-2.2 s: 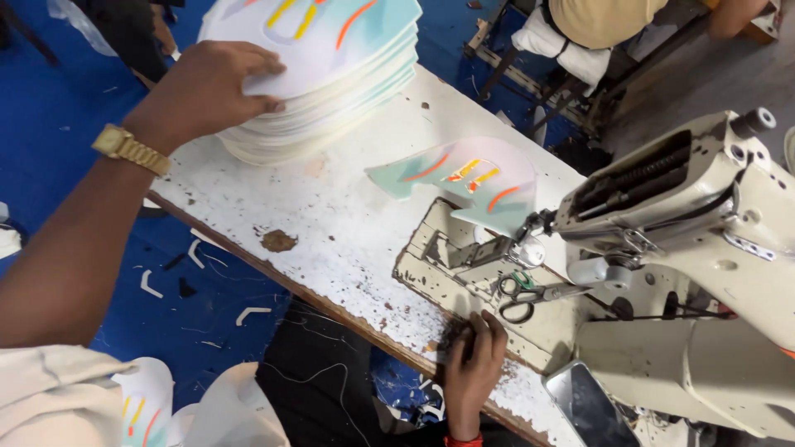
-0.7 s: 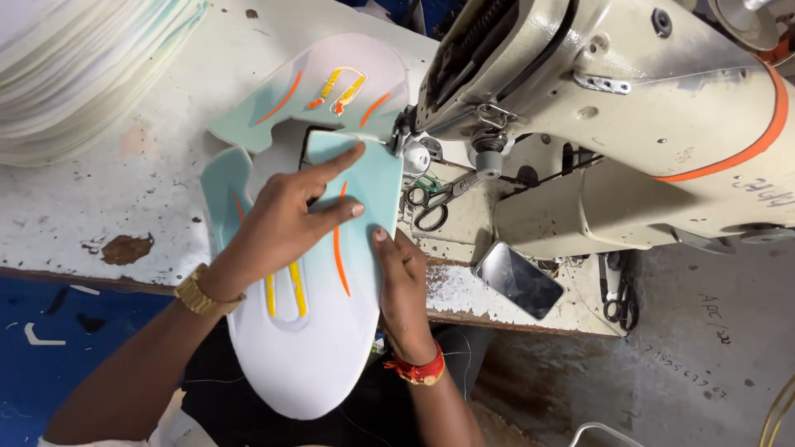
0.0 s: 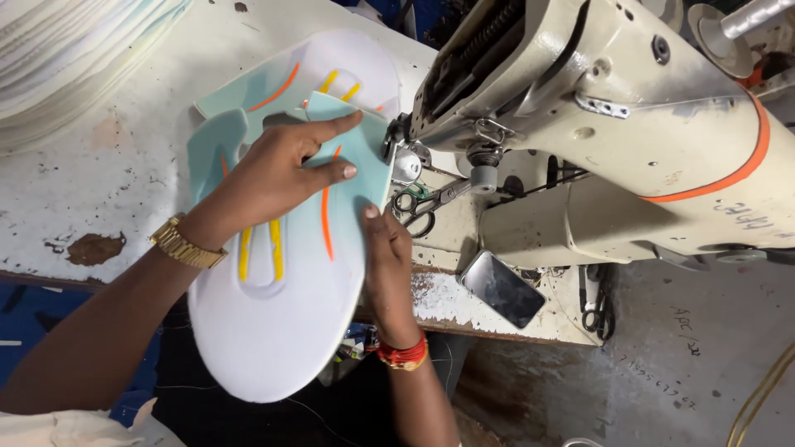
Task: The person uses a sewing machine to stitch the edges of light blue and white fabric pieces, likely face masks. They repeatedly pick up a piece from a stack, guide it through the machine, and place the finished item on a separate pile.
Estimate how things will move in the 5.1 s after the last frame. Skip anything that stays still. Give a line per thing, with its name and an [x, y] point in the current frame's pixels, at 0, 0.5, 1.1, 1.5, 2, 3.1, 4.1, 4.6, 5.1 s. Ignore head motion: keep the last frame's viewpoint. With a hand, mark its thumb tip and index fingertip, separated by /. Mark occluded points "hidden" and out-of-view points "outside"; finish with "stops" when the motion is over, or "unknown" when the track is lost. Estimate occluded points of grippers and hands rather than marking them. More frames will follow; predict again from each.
light blue and white fabric piece: [329, 75] [329, 75] [335, 53] outside hidden hidden hidden hidden hidden
light blue and white fabric piece: [280, 248] [289, 237] [290, 229] [306, 222] [270, 222] [267, 96] [265, 177] [284, 110] [300, 29]
left hand: [352, 171]/[357, 114] [364, 155]/[366, 95] [360, 154]/[359, 98] [354, 175]/[362, 96] [318, 171]/[337, 102] [273, 31]/outside [255, 226]/[207, 148] [317, 212]/[274, 108] [337, 132]/[295, 30]
right hand: [375, 210]/[349, 214] [432, 162]/[435, 145] [389, 141]/[393, 113] [432, 126]/[422, 112] [344, 307]/[326, 317] [363, 186]/[348, 195] [367, 198]/[350, 213] [356, 205]/[349, 234] [639, 279]/[684, 260]

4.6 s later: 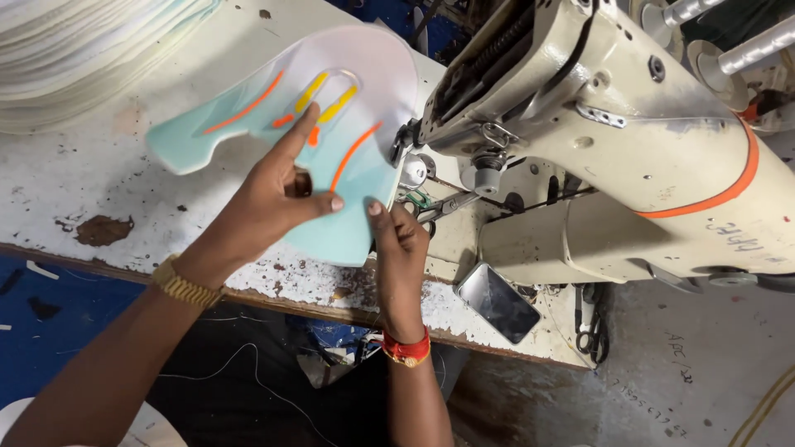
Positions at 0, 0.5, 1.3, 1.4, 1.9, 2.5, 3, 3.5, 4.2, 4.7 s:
light blue and white fabric piece: [320, 112] [341, 42] [337, 95] [345, 105] [354, 108] stops
light blue and white fabric piece: hidden hidden outside outside outside outside outside [237, 307] [295, 351] [303, 316]
left hand: [342, 205]/[311, 110] [365, 135]/[335, 42] [367, 131]/[340, 66] [363, 140]/[342, 90] [66, 64]/outside [105, 90]/[73, 21] outside [296, 396]/[299, 371] [341, 318]/[342, 235] [363, 253]/[369, 184]
right hand: [376, 204]/[366, 232] [638, 296]/[682, 279] unknown

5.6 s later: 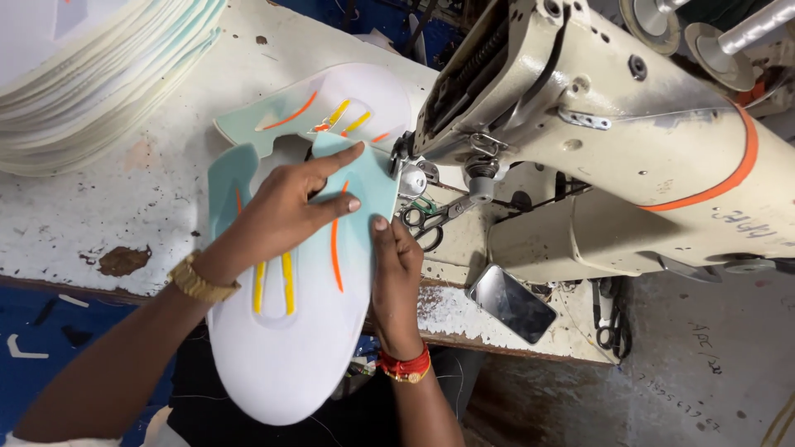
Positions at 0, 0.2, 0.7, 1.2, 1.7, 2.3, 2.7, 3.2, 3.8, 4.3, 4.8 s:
light blue and white fabric piece: [342, 109] [342, 109] [342, 109] [350, 9] hidden hidden hidden hidden hidden hidden hidden
light blue and white fabric piece: [292, 273] [289, 257] [295, 243] [291, 222] [269, 250] [298, 158] [292, 125] [243, 177] [278, 199] [302, 149] [320, 84]
left hand: [355, 205]/[359, 141] [359, 186]/[363, 127] [365, 172]/[369, 119] [359, 179]/[368, 116] [320, 196]/[341, 130] [334, 105]/[341, 40] [307, 71]/[285, 75] [213, 142]/[194, 100] [264, 243]/[245, 183] [327, 225]/[302, 141] [342, 146]/[310, 67]
right hand: [380, 221]/[358, 219] [389, 223]/[366, 231] [428, 178]/[432, 155] [430, 126]/[427, 114] [331, 327]/[316, 314] [361, 242]/[353, 259] [357, 211]/[347, 226] [367, 207]/[353, 223] [370, 204]/[359, 228] [406, 228]/[402, 230] [641, 312]/[672, 272]

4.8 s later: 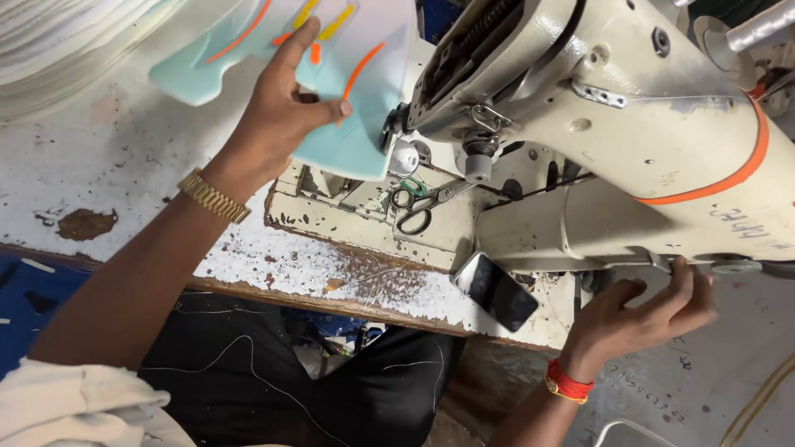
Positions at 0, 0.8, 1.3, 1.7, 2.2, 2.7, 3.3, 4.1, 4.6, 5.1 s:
light blue and white fabric piece: [325, 43] [332, 78] [340, 81] [340, 81] [340, 81] [340, 81] [340, 81] [340, 81] [366, 59] hidden
light blue and white fabric piece: hidden hidden outside outside [226, 281] [288, 299] [288, 255] [293, 219] [291, 215] [275, 236]
left hand: [346, 113]/[315, 24] [359, 108]/[340, 53] outside outside [281, 369]/[255, 302] [348, 230]/[350, 160] [357, 190]/[366, 131] [368, 145]/[378, 98] [364, 139]/[374, 97] [312, 188]/[343, 111]
right hand: [639, 300]/[674, 261] [483, 255]/[512, 243] [374, 270]/[380, 242] [352, 264]/[356, 234] [315, 269]/[315, 249] [363, 253]/[344, 258] [371, 221]/[348, 223] [413, 143]/[418, 119] [405, 132]/[407, 108] [402, 265]/[378, 271]

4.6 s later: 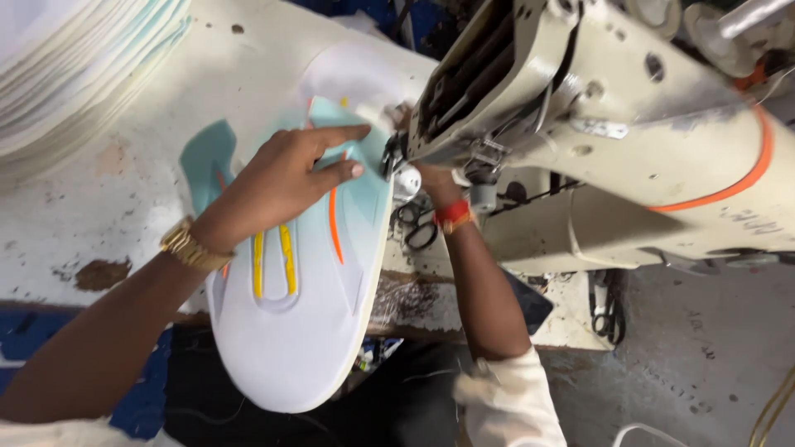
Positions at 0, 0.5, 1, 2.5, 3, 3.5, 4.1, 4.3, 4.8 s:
light blue and white fabric piece: [288, 255] [273, 281] [286, 197] [246, 227] [268, 201] [289, 140] [311, 83] [315, 73] [325, 125]
left hand: [356, 168]/[363, 125] [307, 226]/[332, 146] [324, 142]/[340, 70] [208, 241]/[192, 187] [264, 263]/[229, 188] [330, 229]/[300, 143] [344, 136]/[317, 53] [349, 128]/[319, 49] [315, 145]/[309, 107]
right hand: [399, 148]/[400, 124] [406, 289]/[383, 296] [346, 292]/[334, 305] [364, 213]/[346, 218] [358, 215]/[340, 228] [487, 253]/[509, 230] [639, 298]/[668, 270] [623, 304]/[663, 276] [382, 301]/[390, 265]

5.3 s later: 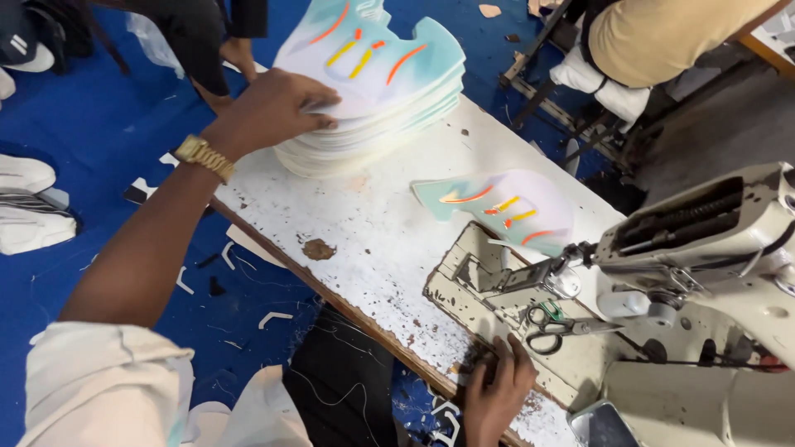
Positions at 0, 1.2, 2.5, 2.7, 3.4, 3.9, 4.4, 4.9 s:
light blue and white fabric piece: [354, 60] [446, 337] [458, 286] [461, 285] [457, 288] [470, 254] [490, 209] [470, 204]
left hand: [333, 122]/[333, 95] [492, 317]/[519, 264] [533, 263]/[552, 235] [537, 259]/[558, 229] [491, 265]/[541, 218] [511, 232]/[545, 197] [512, 181]/[492, 163] [471, 171]/[476, 150]
right hand: [485, 360]/[500, 338] [494, 343]/[476, 332] [600, 311]/[583, 300] [570, 278]/[576, 265] [580, 347]/[539, 341] [479, 339]/[462, 330] [517, 291]/[498, 293] [526, 282]/[512, 279]

